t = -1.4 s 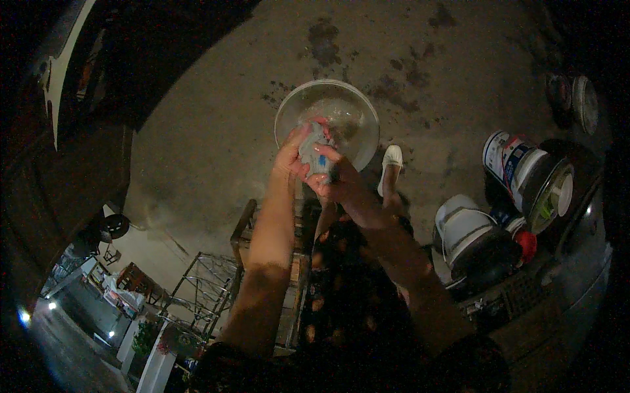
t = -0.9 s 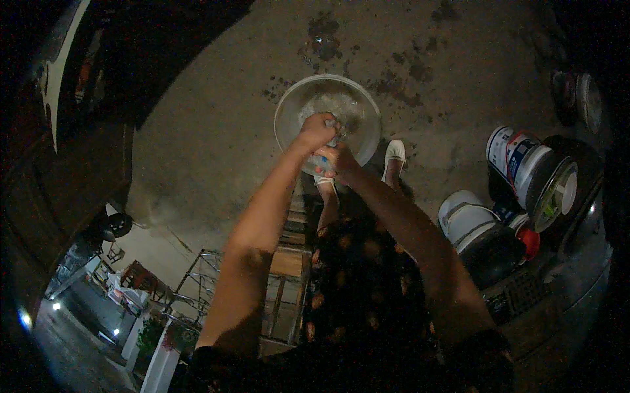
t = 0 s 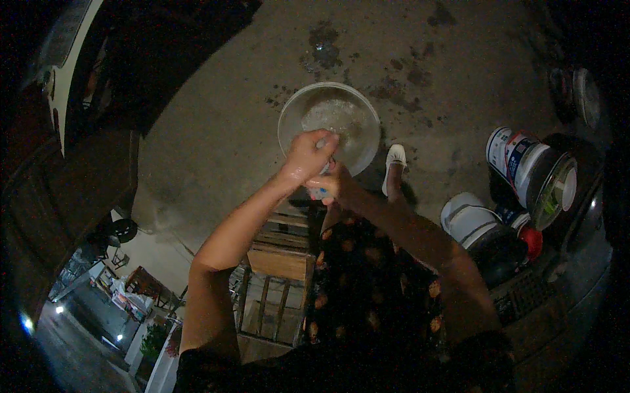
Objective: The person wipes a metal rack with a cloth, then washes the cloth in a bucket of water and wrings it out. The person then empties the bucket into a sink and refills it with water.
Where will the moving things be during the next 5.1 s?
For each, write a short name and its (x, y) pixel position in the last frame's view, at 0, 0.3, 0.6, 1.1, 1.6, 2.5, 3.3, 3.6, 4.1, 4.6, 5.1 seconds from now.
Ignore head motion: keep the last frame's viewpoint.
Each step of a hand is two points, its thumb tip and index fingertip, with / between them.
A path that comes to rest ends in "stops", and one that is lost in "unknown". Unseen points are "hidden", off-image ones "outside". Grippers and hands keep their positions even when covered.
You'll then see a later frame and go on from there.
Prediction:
gray cloth with blue patch: (322, 177) (325, 150) (321, 165) (333, 173) (339, 166) (254, 328) (451, 373) (457, 376) (515, 344) outside outside
left hand: (337, 138)/(335, 144) (310, 125)/(314, 130) (310, 145)/(325, 146) (347, 160)/(341, 167) (329, 143)/(336, 147) (163, 390)/(192, 390) unknown
right hand: (310, 187)/(311, 178) (314, 163)/(327, 140) (310, 180)/(317, 156) (311, 214)/(308, 208) (342, 171)/(347, 150) (372, 291)/(370, 241) (456, 292)/(445, 262) (504, 241)/(508, 220) (561, 342)/(573, 322) unknown

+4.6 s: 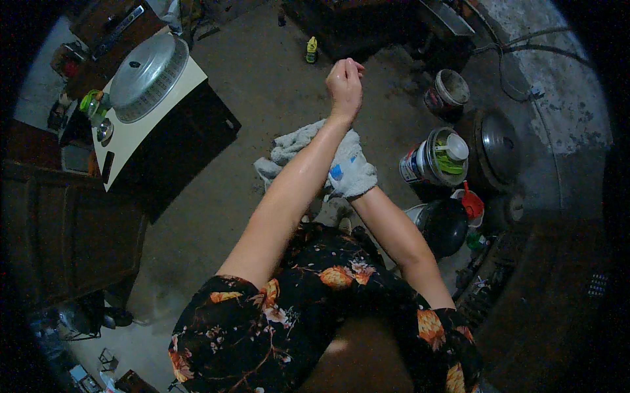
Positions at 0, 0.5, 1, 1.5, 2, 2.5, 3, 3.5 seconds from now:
gray cloth with blue patch: (340, 162) (337, 167) (374, 132) (347, 136) (322, 163) (338, 140) (349, 144) (363, 166)
left hand: (354, 61)/(356, 67) (343, 96)/(342, 87) (353, 130)/(357, 129) (329, 123)/(334, 120) (313, 119)/(332, 140) (311, 115)/(329, 127) (308, 104)/(309, 105) (326, 140)/(330, 127)
right hand: (335, 119)/(319, 117) (326, 145)/(321, 137) (349, 115)/(349, 102) (327, 118)/(321, 105) (369, 169)/(374, 175) (354, 143)/(353, 150) (404, 138)/(406, 144) (391, 196)/(395, 193)

